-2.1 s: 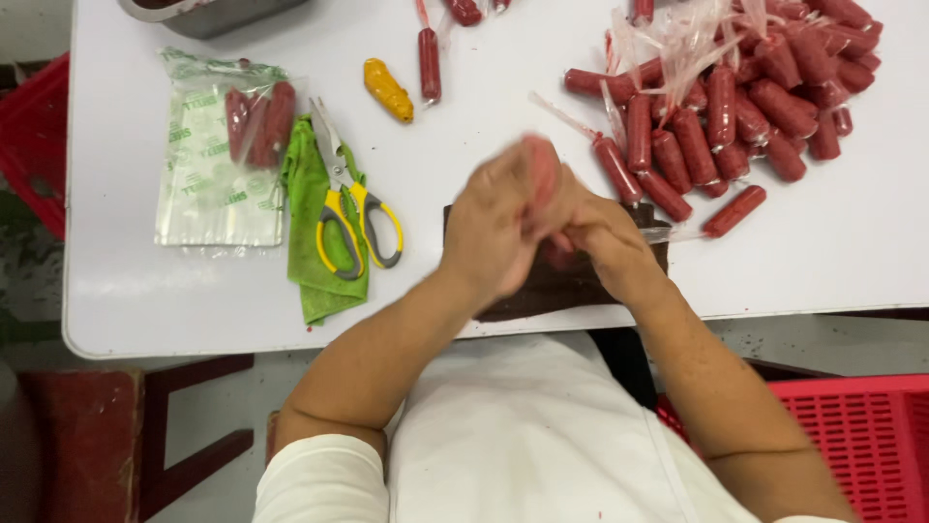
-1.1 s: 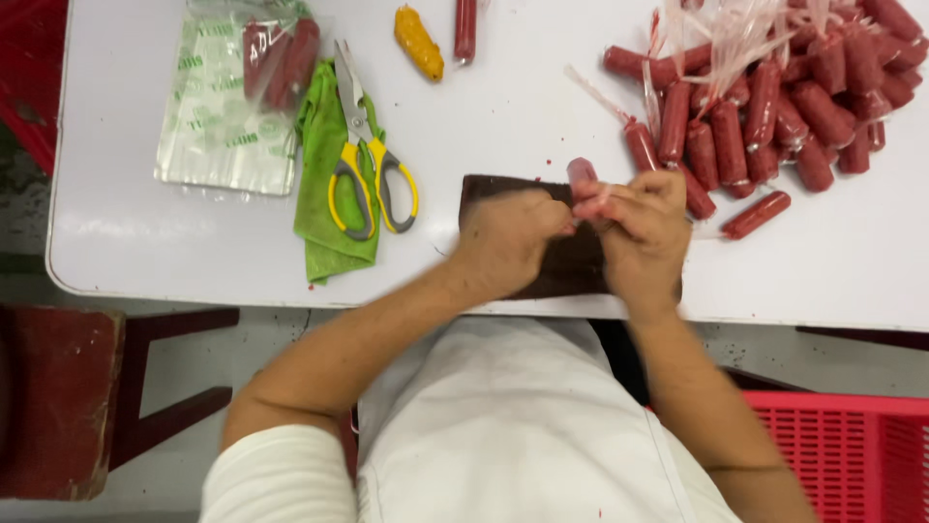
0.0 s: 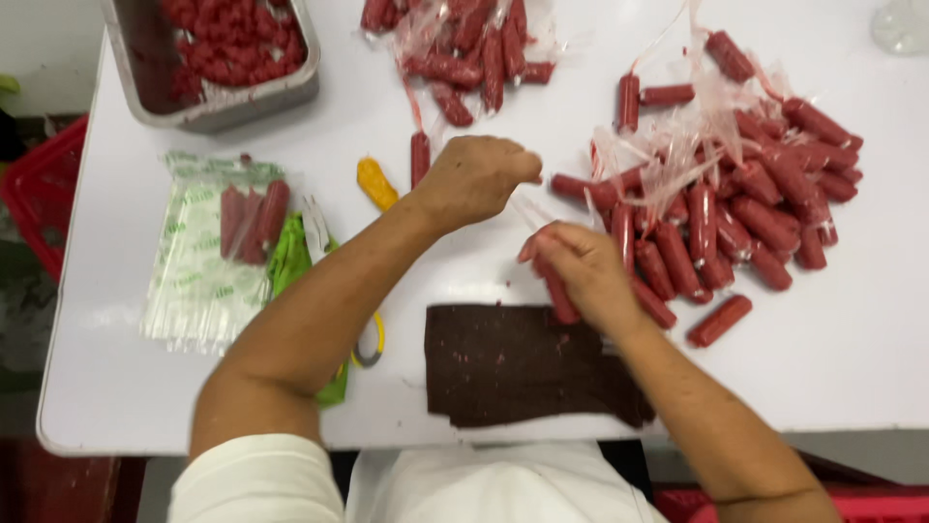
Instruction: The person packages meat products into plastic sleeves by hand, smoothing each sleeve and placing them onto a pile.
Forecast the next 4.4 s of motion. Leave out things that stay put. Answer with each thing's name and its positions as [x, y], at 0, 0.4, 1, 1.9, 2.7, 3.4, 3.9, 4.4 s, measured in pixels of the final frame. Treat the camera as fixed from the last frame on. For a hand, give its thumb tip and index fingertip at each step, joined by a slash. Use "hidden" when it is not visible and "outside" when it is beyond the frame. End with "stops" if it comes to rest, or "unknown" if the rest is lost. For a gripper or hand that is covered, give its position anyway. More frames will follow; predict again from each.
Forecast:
red sausage in clear sleeve: [557, 288] [638, 150] stops
red sausage in clear sleeve: hidden [496, 82] [508, 386] [473, 471] [490, 429] [497, 384] [530, 486] [519, 404]
left hand: [529, 166]/[539, 170] [506, 107]/[492, 93] [472, 325]/[503, 386] [492, 435]/[506, 433] [488, 345]/[502, 358] [384, 417]/[397, 415] [447, 455]/[457, 449] [482, 360]/[482, 353]
right hand: [539, 238]/[526, 251] [607, 185]/[603, 157] [519, 368]/[507, 375] [518, 445]/[516, 445] [586, 390]/[582, 406] [481, 428]/[478, 419] [525, 499]/[516, 505] [509, 394]/[502, 391]

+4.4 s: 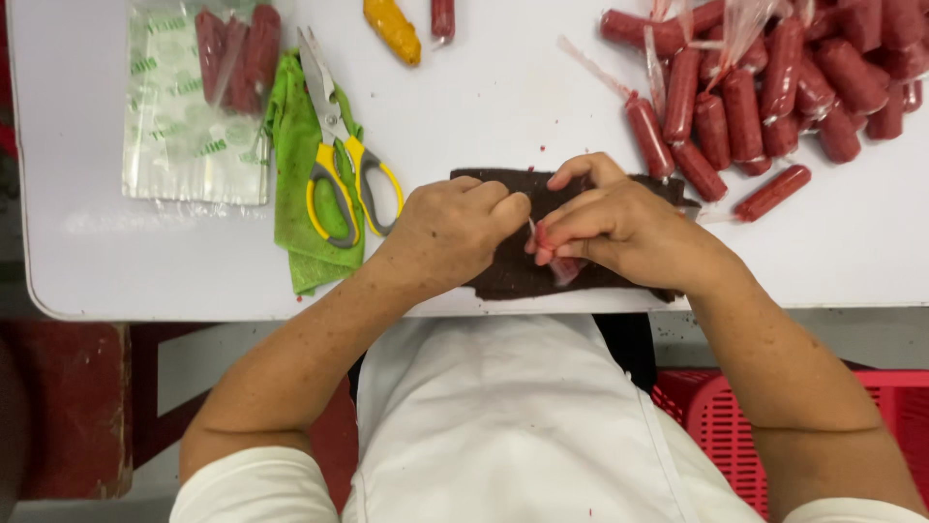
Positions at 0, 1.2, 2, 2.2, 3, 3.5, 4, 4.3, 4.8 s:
red sausage in clear sleeve: [560, 261] [531, 205] hidden hidden hidden hidden hidden hidden hidden
red sausage in clear sleeve: hidden outside outside outside [638, 297] [560, 329] [546, 192] [562, 232] [566, 196]
left hand: [522, 213]/[521, 207] [520, 193]/[514, 185] outside outside [601, 307]/[590, 312] [504, 359]/[495, 362] [571, 222]/[557, 243] [568, 242]/[547, 212] [572, 226]/[554, 198]
right hand: [549, 252]/[541, 249] [519, 200]/[511, 192] outside outside [603, 274]/[587, 266] [571, 359]/[554, 367] [563, 201]/[562, 196] [561, 242]/[552, 247] [553, 196]/[573, 177]

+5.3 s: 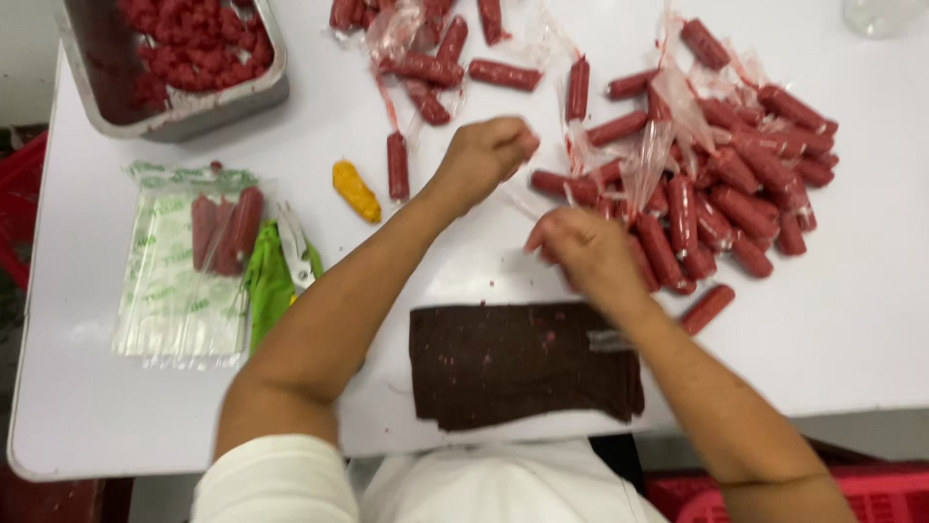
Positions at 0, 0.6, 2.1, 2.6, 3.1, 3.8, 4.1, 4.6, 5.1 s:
red sausage in clear sleeve: [504, 74] [501, 266] [496, 369] [516, 335] [530, 312] hidden hidden hidden hidden
red sausage in clear sleeve: [491, 17] [491, 17] [491, 17] [491, 17] [491, 17] [547, 188] [548, 266] [539, 455] [521, 341]
left hand: [534, 144]/[527, 156] [519, 286]/[510, 251] [492, 361]/[473, 368] [520, 378]/[496, 346] [519, 246]/[529, 245] [569, 74]/[567, 87] [519, 229]/[531, 250] [485, 447]/[484, 439] [511, 365]/[486, 367]
right hand: [547, 222]/[538, 248] [550, 228]/[529, 222] [508, 375]/[508, 373] [506, 325]/[505, 318] [508, 296]/[501, 318] [570, 118]/[545, 77] [547, 276]/[530, 266] [528, 473]/[523, 478] [515, 365]/[514, 362]

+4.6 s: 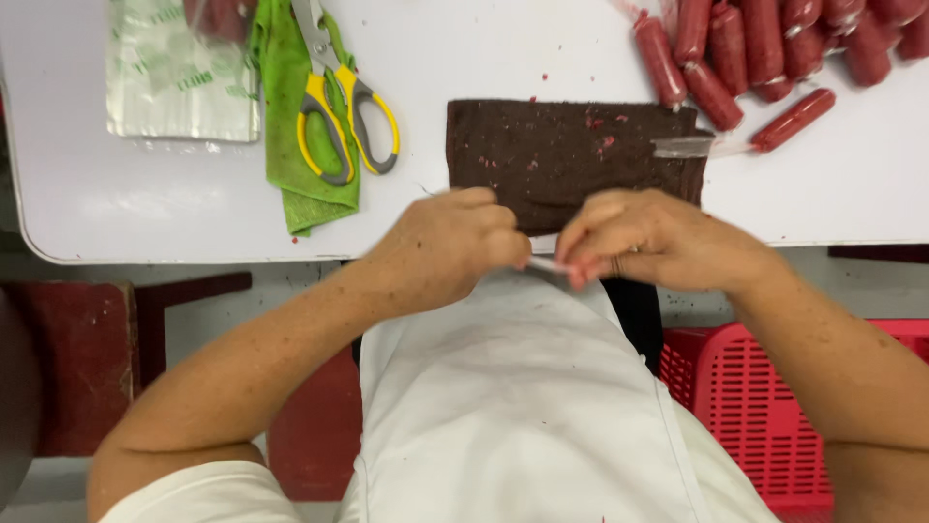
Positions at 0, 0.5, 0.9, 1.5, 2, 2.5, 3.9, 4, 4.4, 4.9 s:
red sausage in clear sleeve: [584, 264] [577, 140] [596, 122] [592, 118] [597, 100] [585, 93] hidden hidden hidden hidden
red sausage in clear sleeve: outside outside outside outside outside outside outside outside [553, 101] [612, 153]
small yellow wrapped tool: outside outside outside [576, 110] [489, 42] outside stops
left hand: [528, 250]/[525, 247] [573, 144]/[540, 153] outside [565, 121]/[565, 101] [573, 135]/[563, 17] [593, 155]/[561, 81] outside outside [554, 78]/[574, 39] [599, 187]/[594, 195]
right hand: [578, 269]/[571, 276] [576, 150]/[573, 150] [608, 112]/[600, 101] [596, 92]/[599, 80] [591, 111]/[593, 104] [576, 94]/[576, 75] [611, 14]/outside outside [601, 97]/[564, 97] [610, 159]/[599, 155]

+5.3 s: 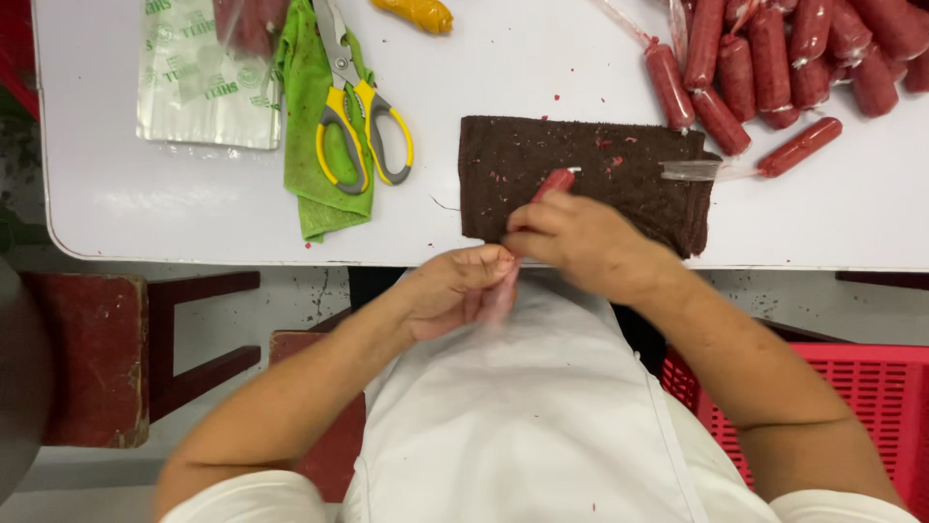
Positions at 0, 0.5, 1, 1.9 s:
red sausage in clear sleeve: [552, 189] [536, 214] [581, 161] [587, 127]
left hand: [508, 269]/[509, 276] [500, 266]/[504, 277] [557, 165]/[549, 177] [595, 126]/[604, 134]
right hand: [528, 251]/[506, 247] [529, 268]/[521, 276] [569, 175]/[567, 177] [580, 130]/[574, 141]

